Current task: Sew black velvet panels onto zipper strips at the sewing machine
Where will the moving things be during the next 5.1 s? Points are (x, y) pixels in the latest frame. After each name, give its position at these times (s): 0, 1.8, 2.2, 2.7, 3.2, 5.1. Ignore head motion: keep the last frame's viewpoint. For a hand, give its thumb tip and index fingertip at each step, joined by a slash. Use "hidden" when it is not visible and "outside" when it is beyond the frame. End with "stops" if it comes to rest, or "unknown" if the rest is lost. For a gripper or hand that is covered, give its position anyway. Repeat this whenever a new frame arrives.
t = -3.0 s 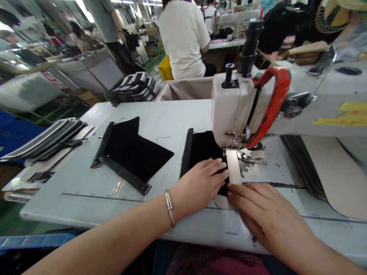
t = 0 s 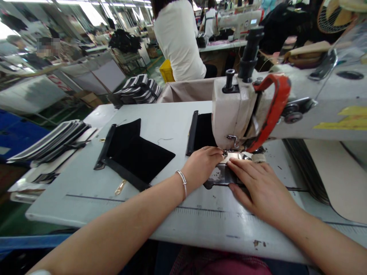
black velvet zipper panel: (201, 132) (191, 98) hidden hidden hidden hidden
beige rounded strip: (234, 157) (204, 89) hidden hidden hidden hidden
black velvet zipper panel: (141, 160) (141, 160) (141, 160) (141, 160) (141, 160) (172, 234)
beige rounded strip: (339, 176) (268, 218) (239, 218) (235, 214) (233, 216) (234, 218)
right hand: (232, 184)/(228, 164) (272, 249)/(270, 211) (254, 192)/(234, 180) (249, 188)/(234, 176) (249, 192)/(236, 178) (262, 225)/(247, 221)

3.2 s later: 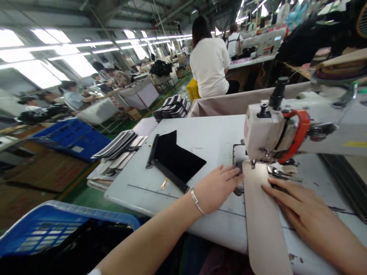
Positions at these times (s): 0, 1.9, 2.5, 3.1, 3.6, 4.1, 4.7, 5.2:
black velvet zipper panel: (179, 164) (210, 225) (235, 216) (236, 207) (238, 196) (239, 210) stops
beige rounded strip: (264, 222) (265, 220) (274, 223) (273, 221) (276, 225) (277, 228) (275, 226) (275, 225)
left hand: (228, 188)/(240, 176) (239, 169)/(238, 172) (248, 166)/(247, 171) (248, 163)/(250, 165) (257, 253)/(268, 249) (250, 184)/(254, 175) (251, 183)/(255, 173) (250, 180)/(255, 173)
right hand: (280, 204)/(265, 188) (295, 234)/(279, 229) (264, 191)/(252, 178) (263, 191)/(254, 176) (268, 200)/(255, 187) (266, 204)/(255, 187) stops

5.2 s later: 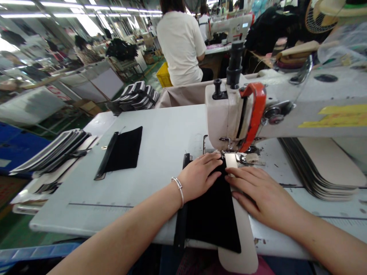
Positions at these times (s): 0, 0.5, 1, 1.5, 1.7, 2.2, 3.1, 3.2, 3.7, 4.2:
black velvet zipper panel: (209, 208) (209, 197) (207, 190) (207, 193) (206, 188) (204, 169) (204, 159) (204, 159) (202, 149) (200, 139)
beige rounded strip: (243, 218) (241, 208) (240, 203) (239, 200) (238, 194) (234, 177) (233, 169) (232, 168) (231, 162) (230, 159)
left hand: (220, 173)/(225, 165) (226, 208)/(230, 190) (226, 244)/(235, 239) (227, 196)/(232, 182) (226, 188)/(231, 176) (224, 183)/(227, 180) (227, 192)/(230, 192) (226, 194)/(229, 193) (222, 180)/(225, 181) (220, 165)/(223, 167)
right hand: (236, 194)/(225, 180) (245, 211)/(233, 197) (258, 240)/(241, 223) (260, 249)/(232, 232) (257, 242)/(231, 221) (246, 216)/(228, 203) (242, 204)/(229, 193) (242, 204)/(228, 194) (238, 192)/(227, 179) (235, 187)/(226, 171)

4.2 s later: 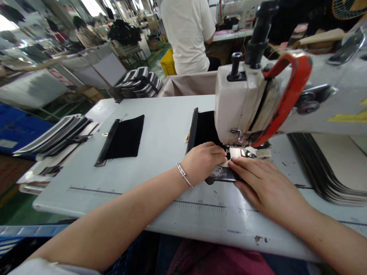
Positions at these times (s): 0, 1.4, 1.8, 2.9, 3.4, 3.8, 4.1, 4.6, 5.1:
black velvet zipper panel: (204, 131) (204, 126) (200, 127) hidden hidden hidden (193, 98) hidden hidden
beige rounded strip: (344, 160) (344, 160) (344, 160) (344, 160) (344, 160) (344, 160) (344, 160) (336, 153) outside
left hand: (223, 159)/(226, 162) (219, 152)/(225, 156) (218, 155)/(224, 151) unknown
right hand: (238, 182)/(230, 166) (234, 178)/(228, 161) (240, 175)/(233, 168) (241, 155)/(243, 156) (238, 170)/(241, 164) (239, 171)/(243, 165) (298, 195)/(285, 189) (329, 163)/(351, 145) outside

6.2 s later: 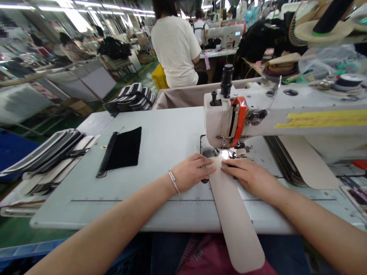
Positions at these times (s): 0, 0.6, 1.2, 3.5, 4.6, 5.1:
black velvet zipper panel: (121, 150) (121, 150) (121, 150) hidden (184, 206) (204, 210)
beige rounded strip: (235, 214) (228, 206) (228, 199) (222, 186) (227, 200) (236, 206)
left hand: (209, 177)/(215, 170) (206, 170)/(213, 166) (208, 165)/(216, 161) unknown
right hand: (235, 174)/(222, 170) (235, 171)/(224, 170) (235, 167)/(226, 165) (232, 167)/(223, 166) (228, 175)/(219, 169) (228, 174)/(219, 165)

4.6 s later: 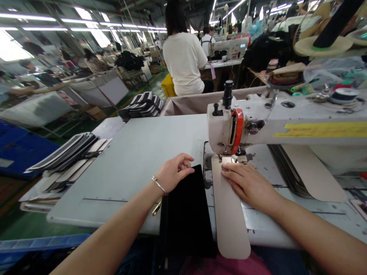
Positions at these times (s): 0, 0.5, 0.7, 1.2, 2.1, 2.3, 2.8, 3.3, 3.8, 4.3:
black velvet zipper panel: (186, 212) (208, 211) (208, 203) (209, 201) (208, 206) (209, 205) (208, 201) (207, 199) (207, 186) (207, 184)
beige rounded strip: (229, 208) (238, 215) (238, 211) (238, 212) (238, 214) (239, 215) (237, 210) (236, 208) (233, 196) (233, 194)
left hand: (193, 169)/(193, 166) (217, 164)/(216, 168) (216, 161)/(216, 164) (216, 161)/(217, 162) (217, 185)/(222, 178) (218, 174)/(222, 166) (218, 172)/(222, 165) (217, 168)/(221, 162) (223, 234)/(231, 231) (223, 231)/(230, 229)
right hand: (231, 182)/(222, 175) (230, 181)/(222, 172) (230, 181)/(221, 172) (232, 183)/(220, 173) (232, 196)/(223, 183) (232, 195)/(222, 183) (232, 194)/(223, 182) (233, 190)/(223, 179) (249, 235)/(235, 224) (250, 239)/(229, 227)

